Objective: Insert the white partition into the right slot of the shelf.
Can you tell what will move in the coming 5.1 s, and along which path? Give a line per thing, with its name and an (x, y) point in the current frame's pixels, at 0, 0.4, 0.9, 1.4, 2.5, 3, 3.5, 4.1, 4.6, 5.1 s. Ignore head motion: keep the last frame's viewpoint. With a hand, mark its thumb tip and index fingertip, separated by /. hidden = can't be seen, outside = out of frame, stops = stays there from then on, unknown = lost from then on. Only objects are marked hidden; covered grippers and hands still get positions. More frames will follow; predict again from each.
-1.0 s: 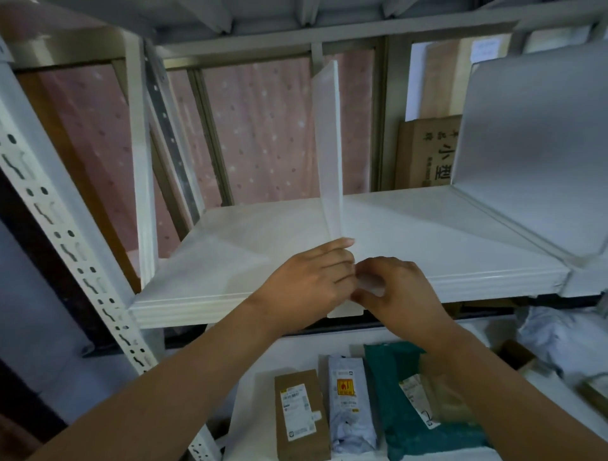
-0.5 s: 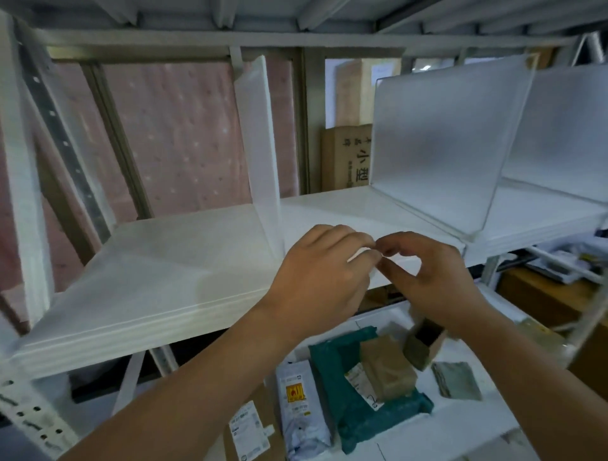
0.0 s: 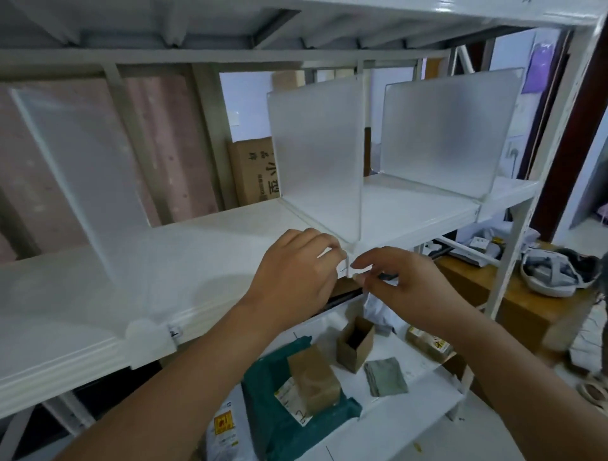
translucent white partition: (318, 157) (318, 157) (316, 144) (311, 142) (306, 138) (297, 165) stops
translucent white partition: (445, 133) (445, 133) (445, 133) (445, 133) (445, 133) (445, 133) (445, 133) (445, 133) (450, 119) (449, 121)
left hand: (326, 264)/(338, 254) (343, 255)/(360, 239) (339, 233)/(354, 225) (348, 215)/(348, 229) (354, 237)/(364, 239) (426, 217)/(425, 206) (495, 210)/(499, 207) (490, 205)/(505, 192) (471, 184)/(479, 188) (488, 172)/(475, 184)
right hand: (359, 274)/(350, 266) (391, 256)/(382, 249) (364, 247)/(358, 236) (355, 246)/(355, 238) (368, 235)/(364, 230) (434, 219)/(429, 203) (526, 210)/(519, 194) (533, 197)/(527, 180) (481, 207)/(478, 193) (488, 203)/(481, 195)

